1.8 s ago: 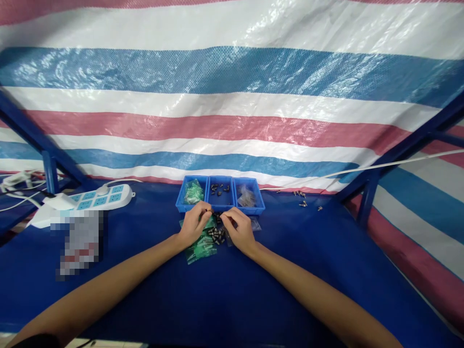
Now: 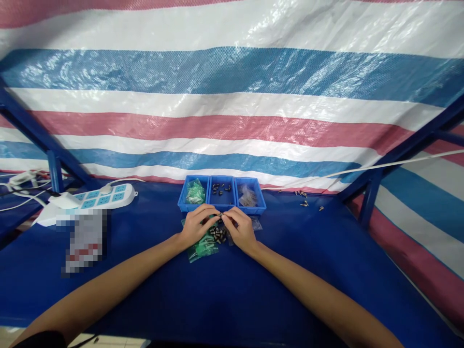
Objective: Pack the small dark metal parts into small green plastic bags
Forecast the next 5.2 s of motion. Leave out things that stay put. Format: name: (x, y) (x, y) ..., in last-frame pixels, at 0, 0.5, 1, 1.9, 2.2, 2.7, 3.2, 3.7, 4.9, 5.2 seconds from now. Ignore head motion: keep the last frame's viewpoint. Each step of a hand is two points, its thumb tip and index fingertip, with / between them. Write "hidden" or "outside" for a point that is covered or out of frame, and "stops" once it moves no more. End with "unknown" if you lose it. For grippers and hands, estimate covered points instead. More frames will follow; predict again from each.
tiny silver metal piece: hidden hidden hidden (219, 174) (219, 174) (219, 174) (219, 174) (220, 172) (215, 206) hidden
left hand: (217, 217)/(219, 214) (215, 215)/(220, 210) (219, 220)/(215, 217) (211, 213)/(215, 211) (212, 213)/(215, 211) (213, 213)/(215, 211) (215, 184)/(220, 182) (215, 173)/(224, 171) (214, 210)/(216, 206) (216, 214)/(218, 213)

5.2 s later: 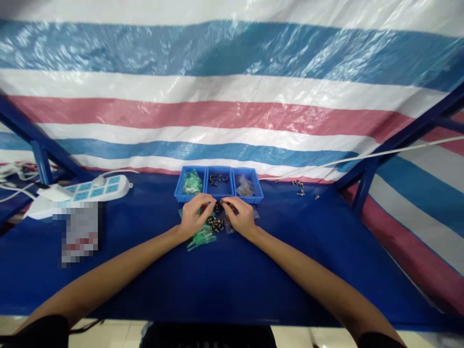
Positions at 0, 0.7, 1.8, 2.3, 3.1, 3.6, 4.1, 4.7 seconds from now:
right hand: (225, 204)/(221, 201) (226, 204)/(220, 202) (225, 203)/(221, 204) (225, 204)/(222, 206) (219, 212)/(216, 208) (226, 205)/(219, 200) stops

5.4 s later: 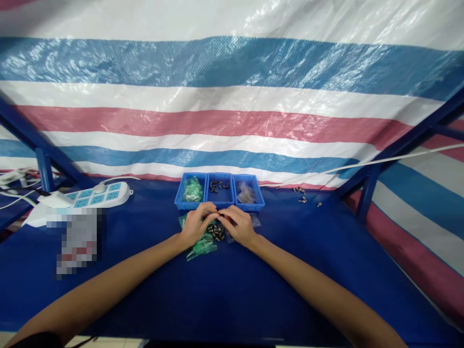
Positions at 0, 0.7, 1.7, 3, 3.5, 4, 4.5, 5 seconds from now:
small dark metal part: (218, 213) (223, 214) (222, 214) (220, 213) (221, 210) (217, 212) (217, 214) (233, 200)
right hand: (221, 217)/(217, 213) (225, 212)/(221, 213) (226, 213)/(223, 220) (223, 214)/(220, 213) (224, 212)/(220, 214) (221, 217)/(219, 212) (220, 218)/(218, 214) (236, 203)/(235, 199)

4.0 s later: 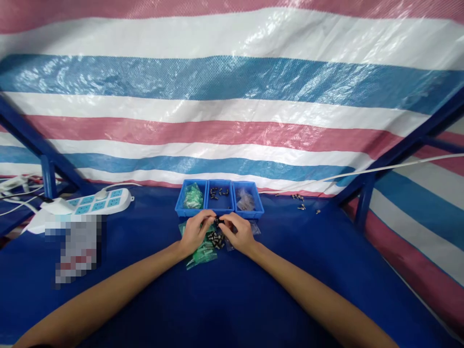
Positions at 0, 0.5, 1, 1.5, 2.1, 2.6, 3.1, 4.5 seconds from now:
small dark metal part: (218, 219) (217, 222) (233, 208) (224, 229) hidden hidden hidden hidden
right hand: (222, 224)/(220, 220) (220, 226)/(218, 222) (236, 211)/(235, 207) (228, 232)/(226, 234) (222, 217)/(222, 222) (227, 217)/(225, 226) (227, 218)/(225, 221) (224, 219)/(223, 224)

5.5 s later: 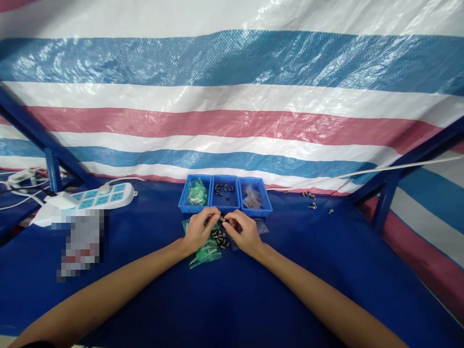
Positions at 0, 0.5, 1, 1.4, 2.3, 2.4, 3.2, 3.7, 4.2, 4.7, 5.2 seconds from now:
small dark metal part: (222, 219) (225, 217) (225, 215) (224, 217) (228, 230) hidden hidden hidden hidden hidden hidden
small dark metal part: hidden hidden hidden hidden hidden hidden (225, 220) (229, 217) (247, 203) hidden hidden
right hand: (226, 222)/(224, 220) (229, 218)/(225, 219) (230, 217)/(225, 219) (229, 219)/(225, 218) (233, 231)/(233, 232) (229, 234)/(227, 235) (227, 221)/(224, 220) (232, 216)/(230, 224) (255, 202)/(250, 196) (247, 223)/(248, 222) (240, 218)/(240, 220)

